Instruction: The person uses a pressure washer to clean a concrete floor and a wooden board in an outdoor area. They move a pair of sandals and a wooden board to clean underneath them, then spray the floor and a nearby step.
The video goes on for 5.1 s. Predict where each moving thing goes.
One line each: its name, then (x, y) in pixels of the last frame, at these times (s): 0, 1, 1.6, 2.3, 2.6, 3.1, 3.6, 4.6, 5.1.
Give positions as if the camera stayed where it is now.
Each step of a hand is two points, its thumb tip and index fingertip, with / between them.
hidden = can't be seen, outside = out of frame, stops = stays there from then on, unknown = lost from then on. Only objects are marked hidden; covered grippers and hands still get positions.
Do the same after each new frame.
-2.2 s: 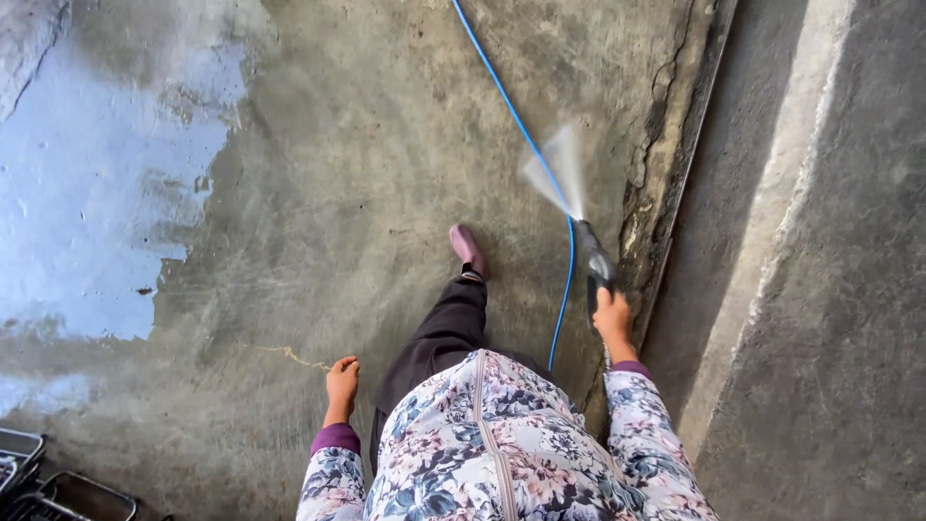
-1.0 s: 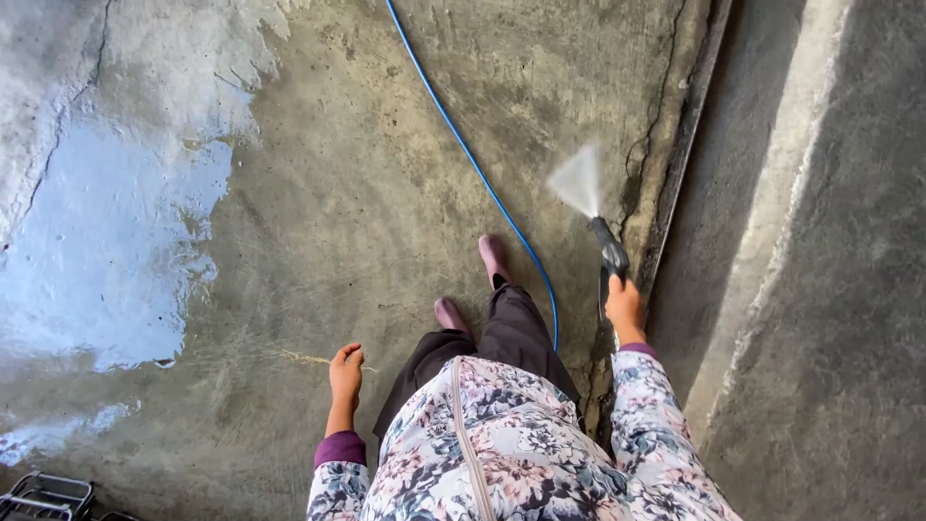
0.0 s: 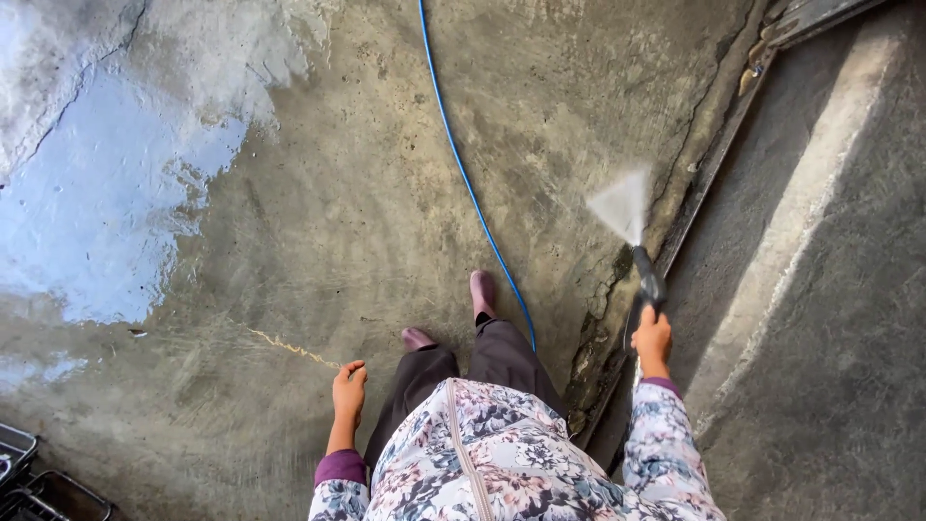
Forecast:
black pressure washer spray gun: (651, 285) (577, 199) (488, 146) (463, 240) (422, 189) (471, 273) (451, 258) (395, 265) (290, 284)
left hand: (363, 370)/(363, 362) (358, 383)/(360, 375) (358, 414)/(360, 407) (331, 395)/(332, 389) (329, 412)/(329, 407) (323, 404)/(325, 397) (366, 432)/(367, 427) (289, 418)/(292, 413) (303, 444)/(306, 438)
right hand: (646, 306)/(643, 317) (584, 221)/(584, 230) (500, 175)/(503, 171) (473, 251)/(486, 249) (437, 216)/(449, 208) (479, 283)/(492, 290) (464, 275)/(479, 265) (400, 276)/(418, 276) (306, 299)/(318, 288)

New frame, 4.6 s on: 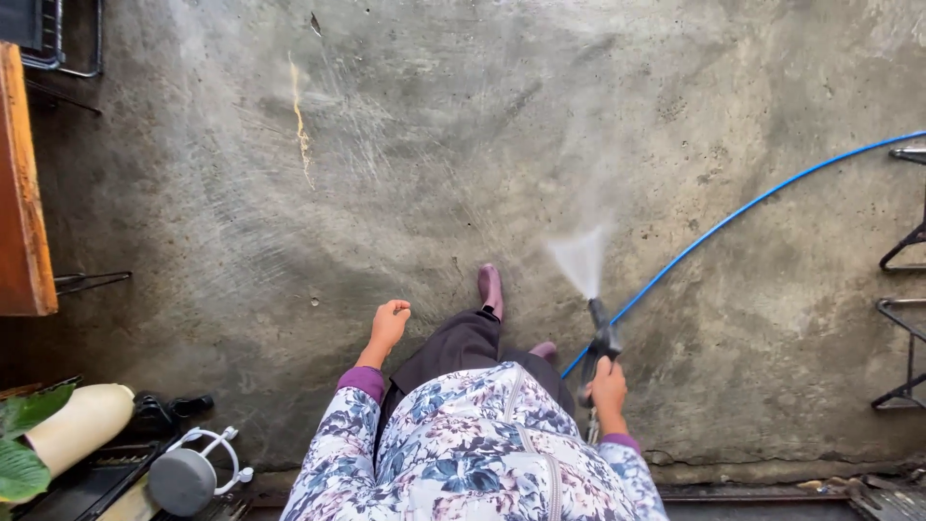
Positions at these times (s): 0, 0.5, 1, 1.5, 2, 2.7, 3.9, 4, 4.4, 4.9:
black pressure washer spray gun: (605, 339) (553, 261) (541, 377) (423, 252) (388, 244) (281, 160) (114, 78) (121, 83) (80, 120) outside
left hand: (409, 312)/(409, 307) (388, 334)/(389, 329) (351, 384)/(352, 378) (258, 376)/(261, 370) (186, 343)/(192, 339) (122, 315)/(131, 311) (38, 271)/(49, 269) (36, 270)/(47, 268) (51, 263)/(63, 259) (45, 271)/(57, 270)
right hand: (604, 355)/(603, 363) (554, 291)/(559, 287) (539, 398)/(544, 400) (425, 274)/(435, 274) (376, 267)/(387, 274) (283, 182)/(292, 188) (126, 105)/(136, 117) (130, 109)/(141, 120) (90, 138)/(95, 152) outside

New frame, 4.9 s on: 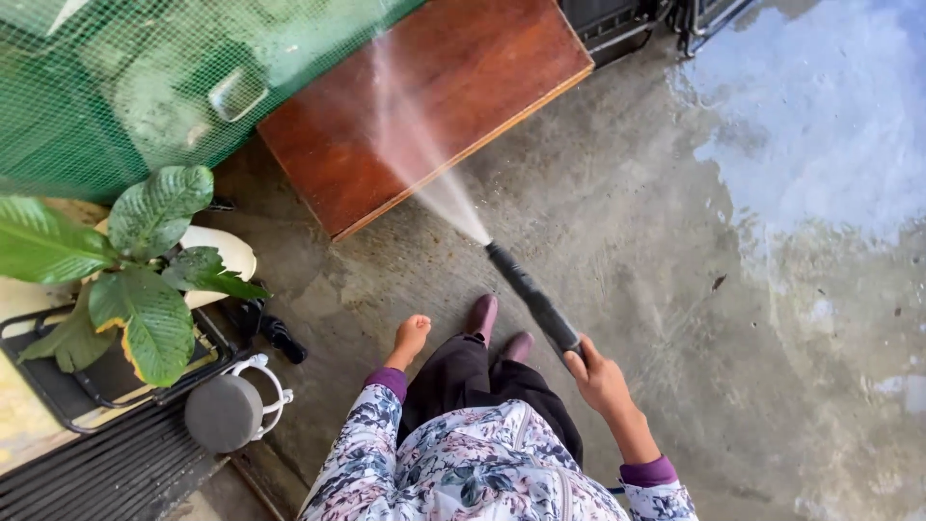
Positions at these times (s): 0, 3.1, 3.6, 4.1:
black pressure washer spray gun: (544, 310) hidden hidden (645, 339)
reddish-brown wooden board table: (424, 101) (441, 168) (482, 184) (482, 193)
left hand: (431, 323)/(431, 319) (436, 225)/(444, 228) (476, 247)/(484, 247) (491, 276)/(489, 270)

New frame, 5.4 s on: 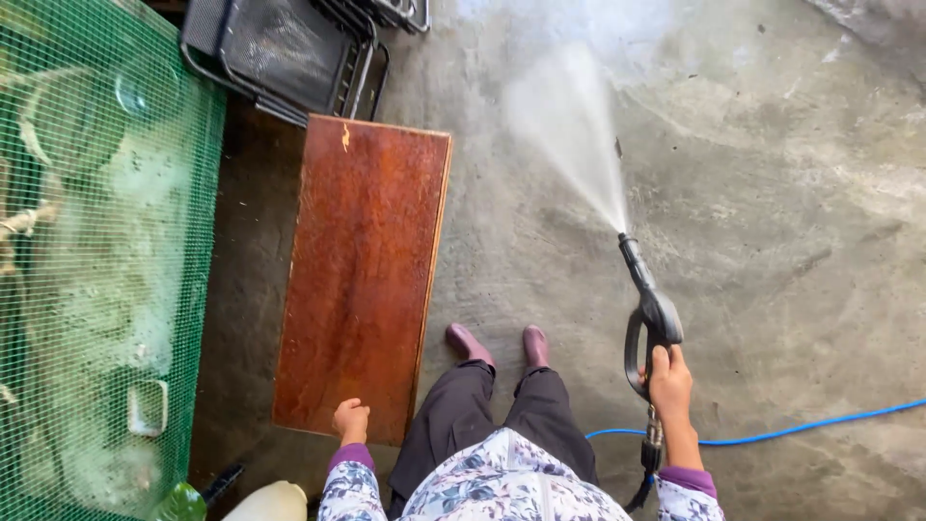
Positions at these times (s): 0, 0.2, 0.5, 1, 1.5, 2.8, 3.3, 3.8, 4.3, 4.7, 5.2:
black pressure washer spray gun: (657, 313) (656, 315) (629, 292) (630, 70) outside outside (679, 104) (710, 70) (709, 253) (788, 173) (737, 353)
left hand: (366, 406)/(361, 397) (357, 380)/(339, 358) (363, 324)/(343, 313) (365, 282)/(354, 280) (395, 185)/(386, 183) (375, 116)/(364, 117) (405, 50)/(396, 49) (421, 35)/(411, 32) (497, 11)/(491, 5) (563, 59)/(555, 51) (646, 59)/(642, 51)
right hand: (660, 353)/(653, 364) (656, 352)/(646, 353) (629, 318)/(631, 316) (640, 97)/(630, 109) outside outside (677, 116)/(671, 135) (702, 90)/(689, 105) (703, 260)/(685, 273) (780, 190)/(765, 200) (729, 360)/(710, 367)

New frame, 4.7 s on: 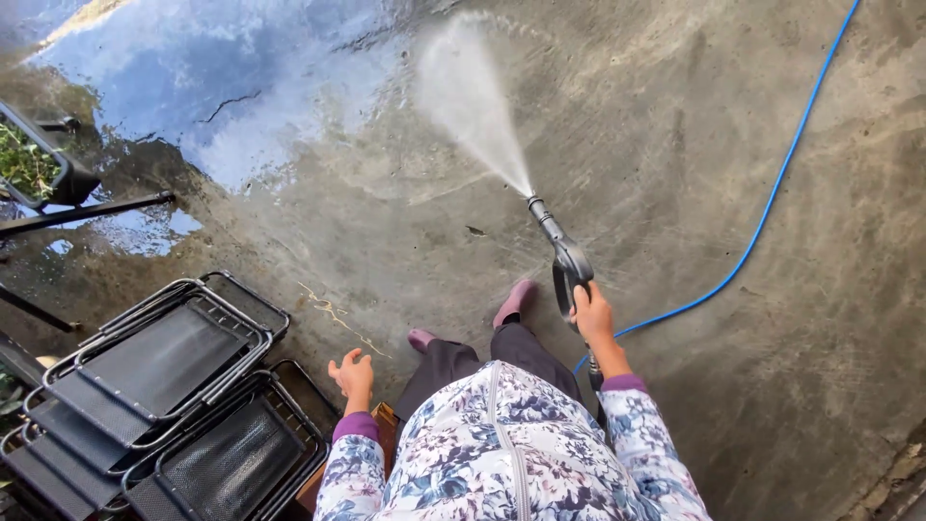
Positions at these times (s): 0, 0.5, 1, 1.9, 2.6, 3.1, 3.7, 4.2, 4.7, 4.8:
black pressure washer spray gun: (569, 260) (690, 358) (690, 275) (792, 220) (918, 242) outside outside outside outside outside
left hand: (371, 354)/(361, 351) (411, 296)/(403, 291) (420, 294)/(409, 288) (516, 201)/(505, 197) (647, 130)/(636, 126) (761, 74)/(746, 70) (753, 125)/(737, 124) (758, 104)/(743, 104) (760, 75)/(742, 77) (765, 46)/(745, 49)
right hand: (577, 287)/(579, 286) (689, 377)/(686, 385) (690, 304)/(680, 305) (789, 244)/(777, 250) (914, 260)/(890, 271) outside outside outside outside outside

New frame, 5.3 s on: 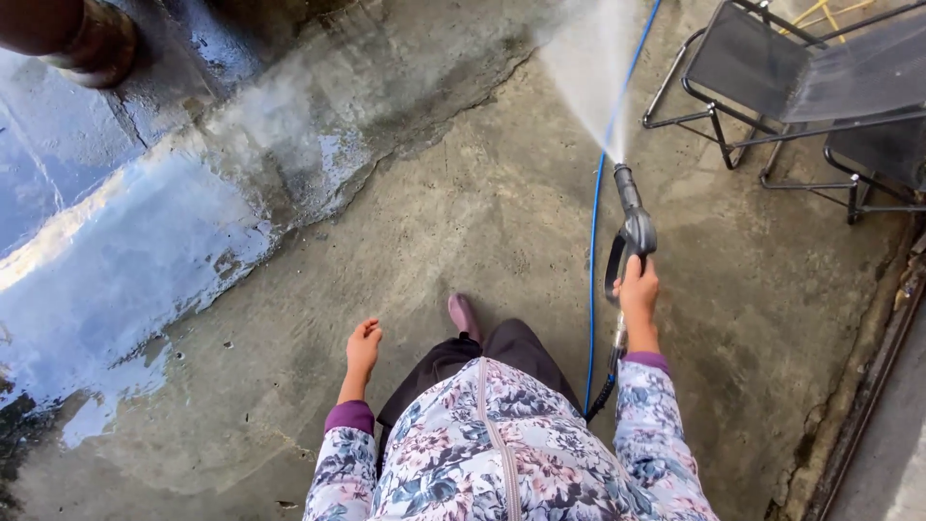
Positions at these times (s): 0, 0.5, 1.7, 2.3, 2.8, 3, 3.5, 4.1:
black pressure washer spray gun: (637, 229) (591, 211) (532, 187) (469, 212) (420, 301) (354, 312) (335, 368) (171, 389)
left hand: (381, 331)/(377, 321) (384, 383)/(383, 377) (409, 355)/(401, 351) (413, 407)/(407, 404) (361, 512)/(357, 509) outside outside outside
right hand: (633, 257)/(633, 257) (596, 231)/(593, 246) (550, 202)/(555, 204) (491, 223)/(500, 217) (436, 309)/(449, 303) (371, 324)/(383, 316) (343, 382)/(363, 371) (182, 406)/(203, 393)

